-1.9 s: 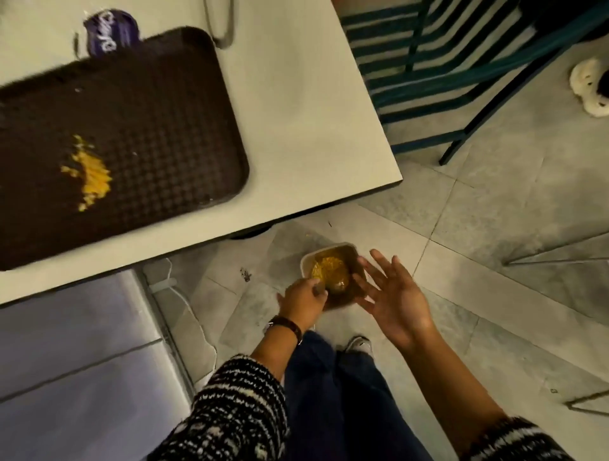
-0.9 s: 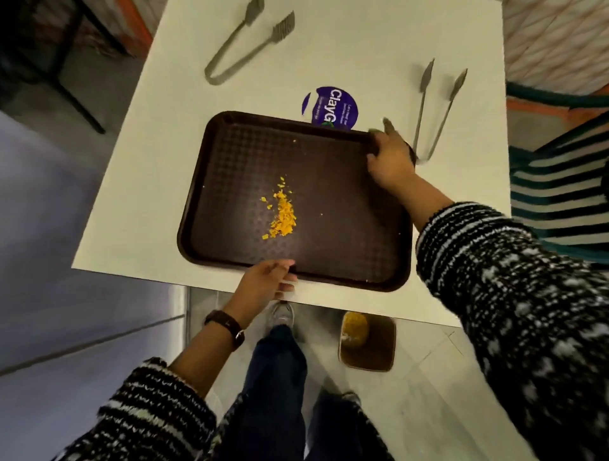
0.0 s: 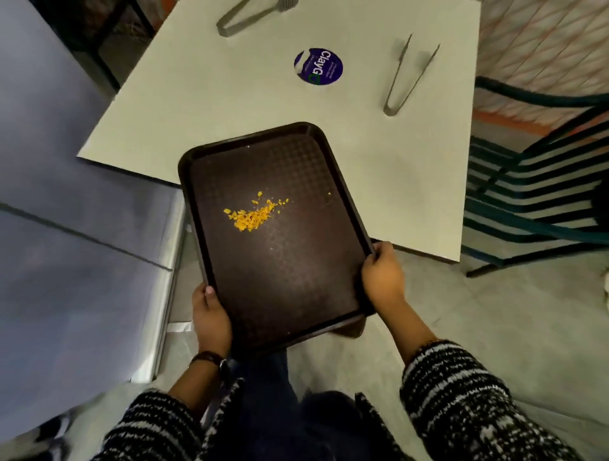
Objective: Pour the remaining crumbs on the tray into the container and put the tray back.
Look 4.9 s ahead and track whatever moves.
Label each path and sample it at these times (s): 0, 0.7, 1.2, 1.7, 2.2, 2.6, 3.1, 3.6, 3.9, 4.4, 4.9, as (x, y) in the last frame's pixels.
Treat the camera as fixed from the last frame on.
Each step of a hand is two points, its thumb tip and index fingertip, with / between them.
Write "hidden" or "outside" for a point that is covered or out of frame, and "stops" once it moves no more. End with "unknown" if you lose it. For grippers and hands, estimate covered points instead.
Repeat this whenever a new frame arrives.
brown plastic tray: (276, 235) (472, 387) (414, 418) (357, 367) (359, 359) (351, 348) (369, 371) outside (447, 394) (270, 221) (235, 172)
left hand: (210, 286)/(216, 281) (353, 379)/(356, 360) (315, 406)/(326, 382) (285, 372)/(287, 359) (289, 370)/(283, 360) (298, 373)/(296, 375) (291, 372)/(288, 365) outside (284, 412)/(283, 364) (215, 299)/(209, 270) (123, 207)/(132, 186)
right hand: (373, 254)/(371, 252) outside outside (396, 389)/(395, 392) (398, 380)/(406, 358) (389, 359)/(389, 337) (431, 404)/(426, 379) outside outside/(567, 429) (259, 301)/(269, 292) (330, 224)/(352, 211)

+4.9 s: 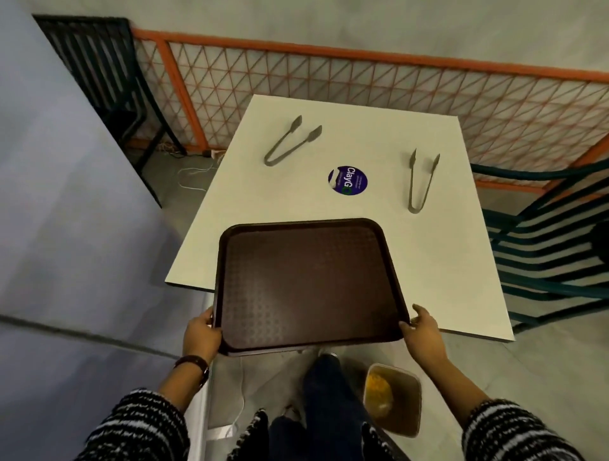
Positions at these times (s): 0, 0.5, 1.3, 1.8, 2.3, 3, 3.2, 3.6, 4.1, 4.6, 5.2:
brown plastic tray: (307, 283) (326, 240) (344, 183) (348, 162) (346, 156) stops
metal tongs: (422, 183) (422, 183) (422, 183) (422, 183) (425, 174) (427, 178) (433, 181) (389, 165) (361, 162) (370, 163) (370, 159)
metal tongs: (290, 144) (290, 144) (290, 144) (290, 144) (290, 144) (278, 129) (268, 137) (254, 168) (255, 179) (255, 177) (251, 166)
left hand: (220, 330)/(224, 308) (233, 266)/(242, 244) (266, 198)/(270, 183) (275, 177)/(277, 165) (274, 158)/(271, 151) (266, 142)/(263, 140) (264, 154)/(253, 147) (262, 188)/(242, 180) (266, 199)/(241, 188) (261, 198)/(241, 182) (257, 185)/(243, 168)
right hand: (400, 323)/(414, 307) (409, 284)/(403, 275) (412, 224)/(410, 224) (409, 196)/(411, 203) (420, 185)/(425, 196) (418, 191)/(440, 184) (421, 196)/(441, 193) (383, 189)/(400, 176) (359, 180)/(378, 168) (363, 183)/(382, 172) (361, 175)/(387, 167)

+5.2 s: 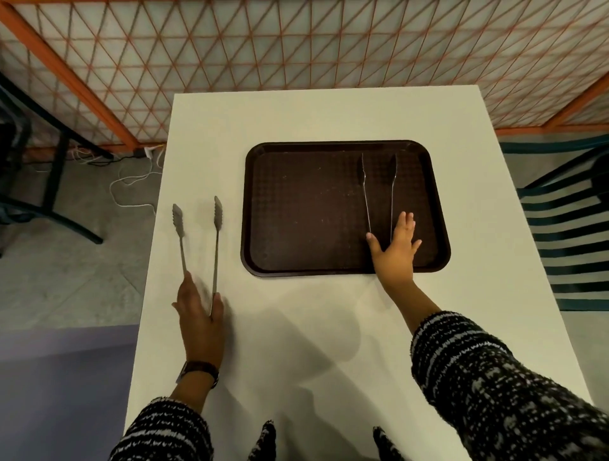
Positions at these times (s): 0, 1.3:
metal tongs: (199, 255) (328, 191)
left hand: (218, 293)/(187, 270) (319, 240)/(288, 218)
right hand: (370, 232)/(405, 213) (395, 281)/(419, 257)

